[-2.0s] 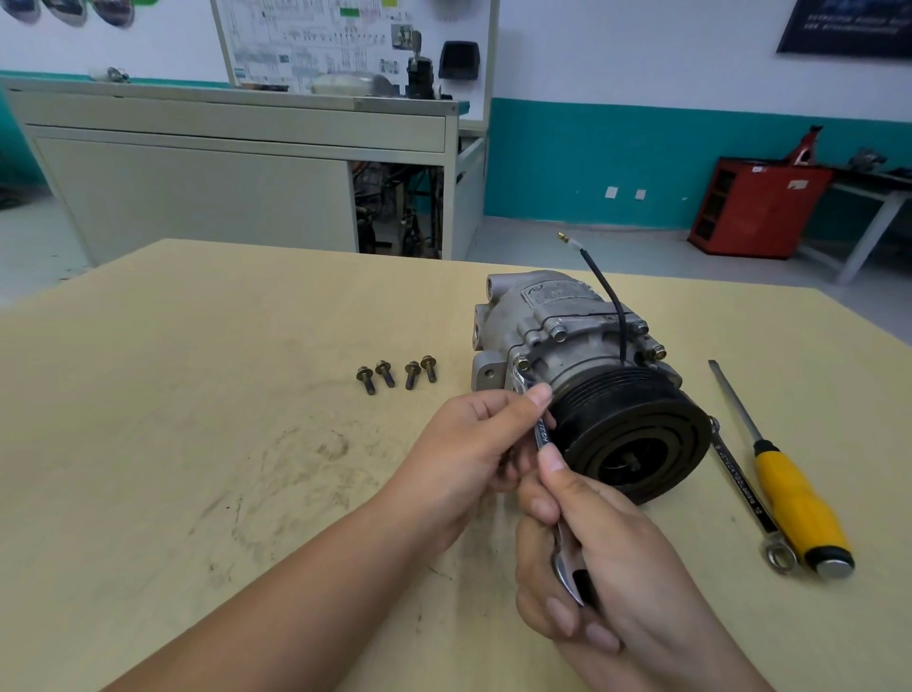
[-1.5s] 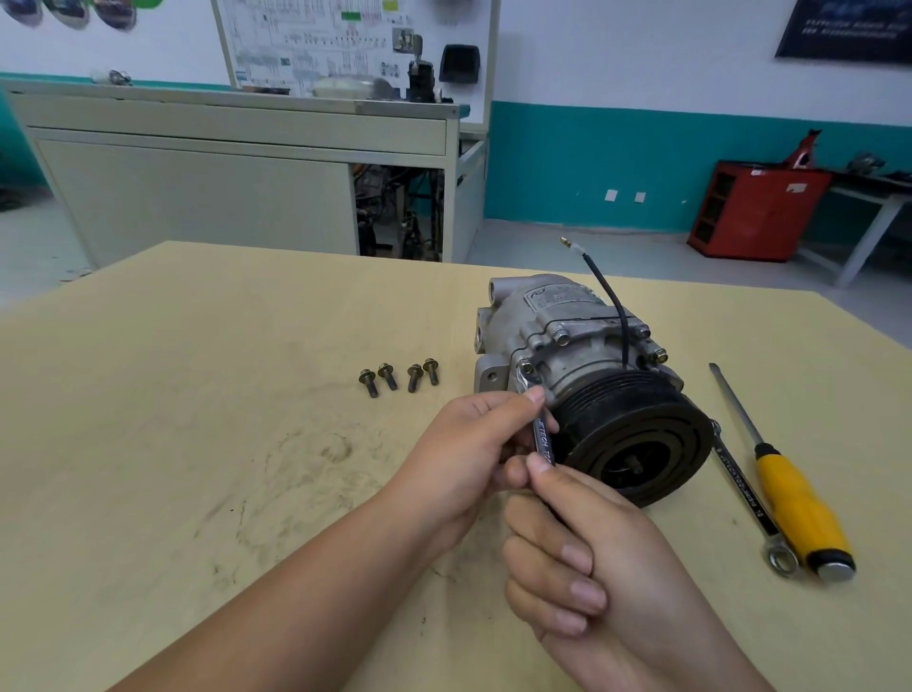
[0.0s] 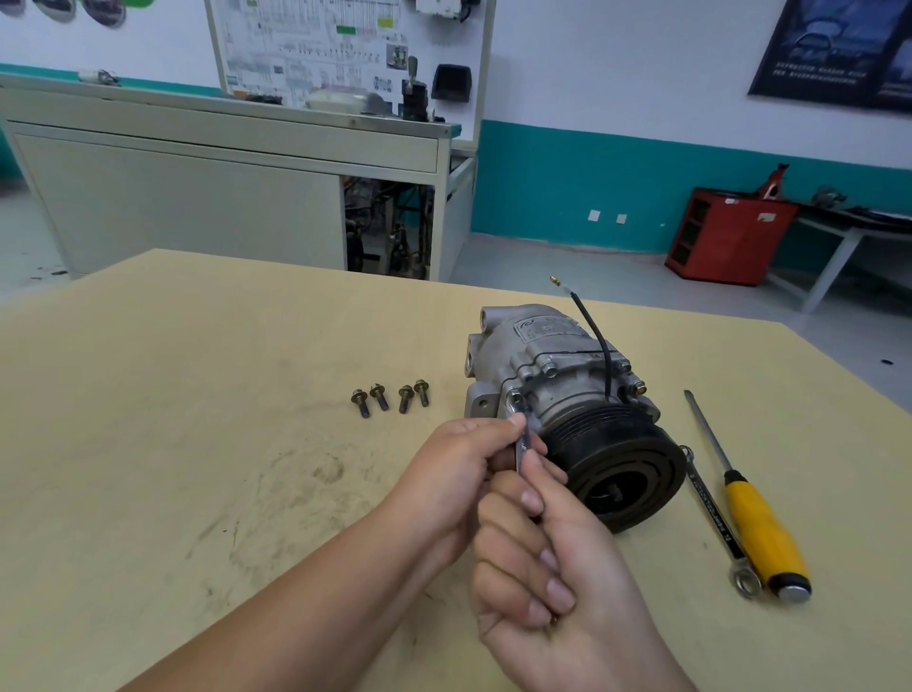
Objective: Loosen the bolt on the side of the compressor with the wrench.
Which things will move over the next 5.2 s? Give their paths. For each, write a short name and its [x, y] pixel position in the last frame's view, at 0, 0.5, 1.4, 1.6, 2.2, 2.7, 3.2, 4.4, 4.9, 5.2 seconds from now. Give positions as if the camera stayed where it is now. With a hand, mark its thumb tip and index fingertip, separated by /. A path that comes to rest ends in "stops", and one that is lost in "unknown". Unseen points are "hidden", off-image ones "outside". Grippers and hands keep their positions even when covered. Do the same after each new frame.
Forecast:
silver combination wrench: [522, 459] [534, 502] [642, 327] [639, 324] [644, 315] [631, 314] [588, 312] [540, 313] [517, 374] [414, 323]
left hand: [526, 414]/[545, 453] [530, 412]/[555, 453] [481, 397]/[481, 370] [481, 403]/[493, 384] [482, 403]/[497, 387] [481, 405]/[495, 388] [480, 404]/[496, 388] [478, 403]/[488, 384] unknown

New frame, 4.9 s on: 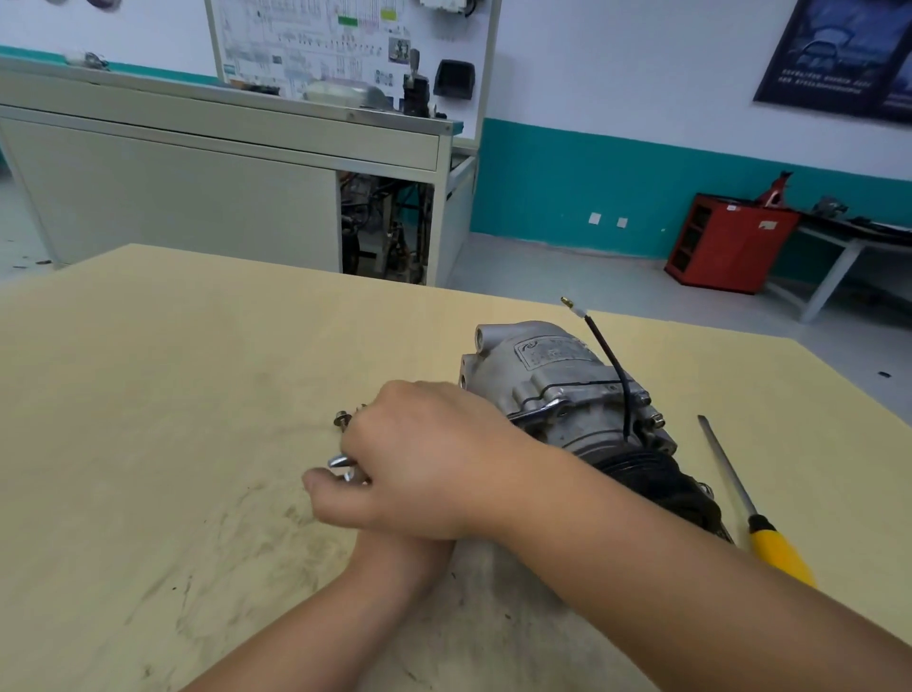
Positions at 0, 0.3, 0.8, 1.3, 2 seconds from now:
silver combination wrench: [522, 417] [393, 374] [589, 350] [589, 359] [549, 375]
right hand: [291, 462]/[390, 475] [266, 365]/[385, 452] [691, 181]/[689, 283] [676, 207]/[676, 297] [602, 204]/[605, 299]

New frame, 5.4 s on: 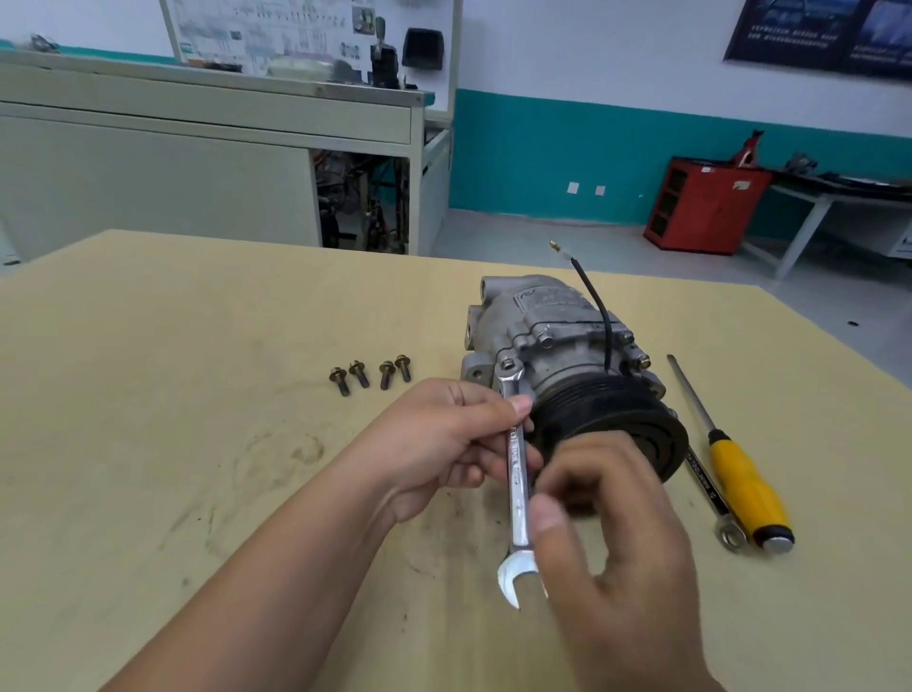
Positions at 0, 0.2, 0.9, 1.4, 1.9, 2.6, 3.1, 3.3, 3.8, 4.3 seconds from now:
silver combination wrench: [517, 482] [520, 480] [528, 479] [541, 470] [543, 466] [560, 454] [547, 473] [544, 473] [538, 452] [543, 442]
left hand: [536, 400]/[530, 435] [540, 409]/[535, 439] [539, 402]/[540, 438] [546, 393]/[519, 432] [532, 397]/[517, 436] [528, 394]/[507, 420] [538, 392]/[508, 438] [531, 397]/[529, 415] [528, 387]/[516, 447] [521, 386]/[521, 435]
right hand: [506, 519]/[501, 519] [503, 492]/[477, 528] [528, 471]/[513, 529] [537, 468]/[541, 529] [523, 474]/[500, 503] [575, 460]/[531, 453] [529, 448]/[517, 476] [543, 449]/[497, 465] [547, 451]/[537, 476] [554, 444]/[546, 448]

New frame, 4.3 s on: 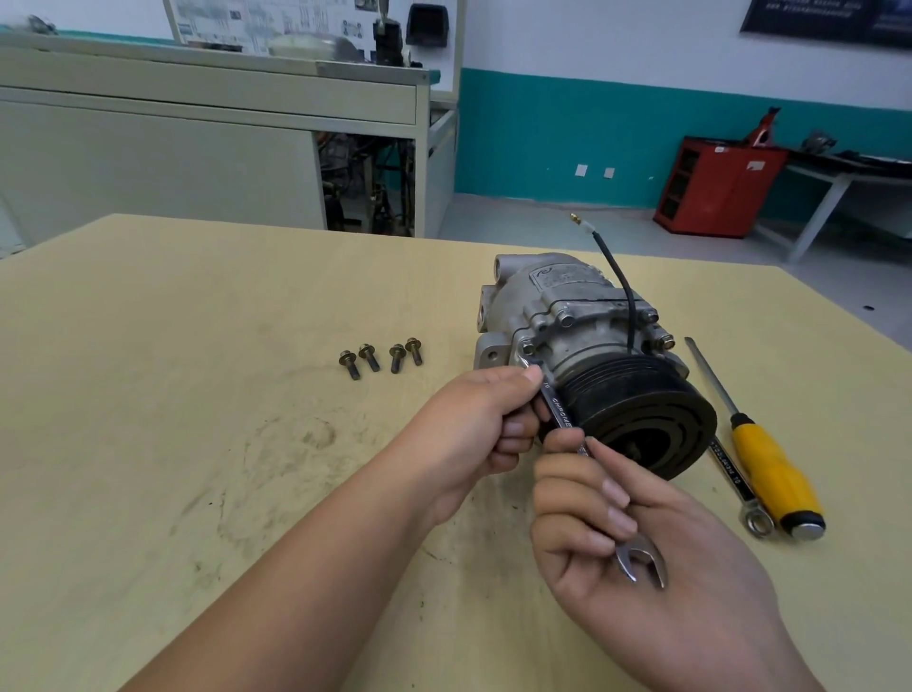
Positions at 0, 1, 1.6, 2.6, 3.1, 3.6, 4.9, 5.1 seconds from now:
silver combination wrench: [566, 425] [570, 458] [544, 434] [546, 456] [554, 457] [579, 429] [571, 454] [574, 427]
left hand: [539, 368]/[542, 418] [559, 365]/[535, 415] [542, 363]/[520, 426] [568, 362]/[528, 430] [548, 364]/[527, 425] [552, 363]/[537, 429] [541, 358]/[534, 425] [546, 357]/[532, 427]
right hand: [579, 427]/[572, 430] [698, 478]/[574, 420] [550, 414]/[525, 440] [547, 402]/[530, 436] unknown

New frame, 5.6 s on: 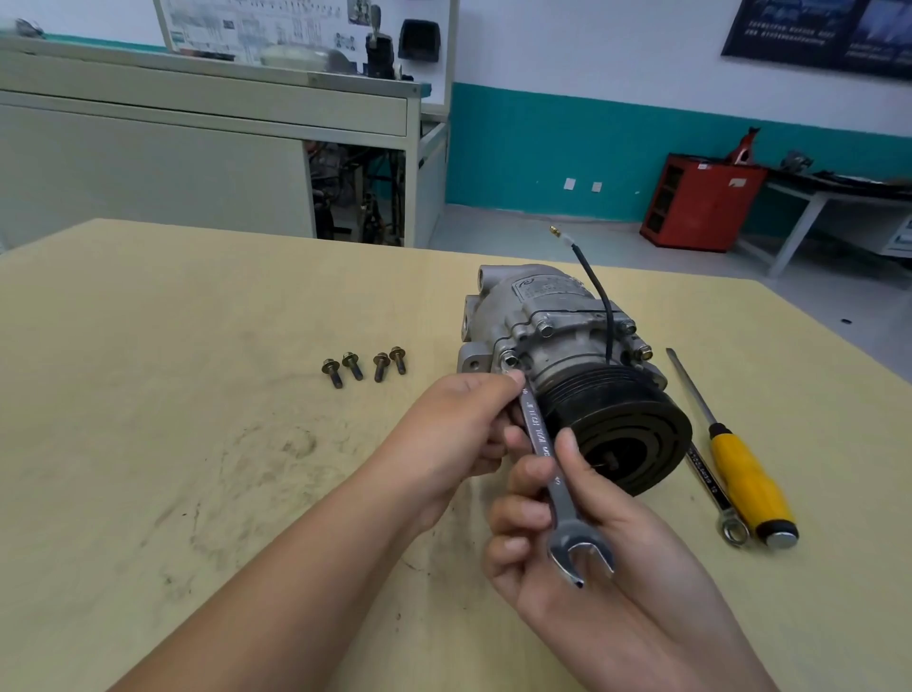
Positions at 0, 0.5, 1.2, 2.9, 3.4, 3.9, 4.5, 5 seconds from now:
silver combination wrench: [550, 465] [541, 482] [554, 447] hidden hidden hidden [557, 438] [537, 469]
right hand: [570, 413]/[506, 431] [530, 448]/[525, 486] [617, 474]/[558, 445] unknown

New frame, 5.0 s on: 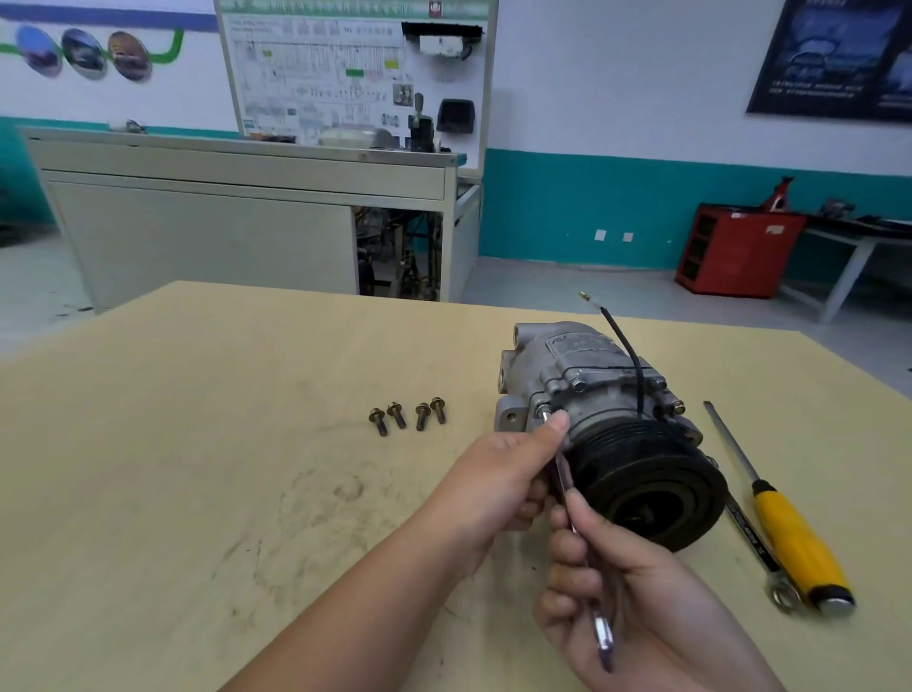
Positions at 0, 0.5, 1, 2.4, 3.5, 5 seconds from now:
silver combination wrench: [573, 518] [615, 515] [607, 496] [567, 528] [583, 508] [610, 512]
left hand: [570, 410]/[563, 485] [565, 417]/[567, 471] [587, 428]/[574, 487] [563, 440]/[542, 489] [566, 443]/[551, 484] [582, 435]/[560, 483]
right hand: [564, 488]/[559, 527] [603, 464]/[546, 492] [607, 473]/[605, 500] [543, 485]/[510, 523] [584, 492]/[572, 506] [598, 484]/[585, 500]

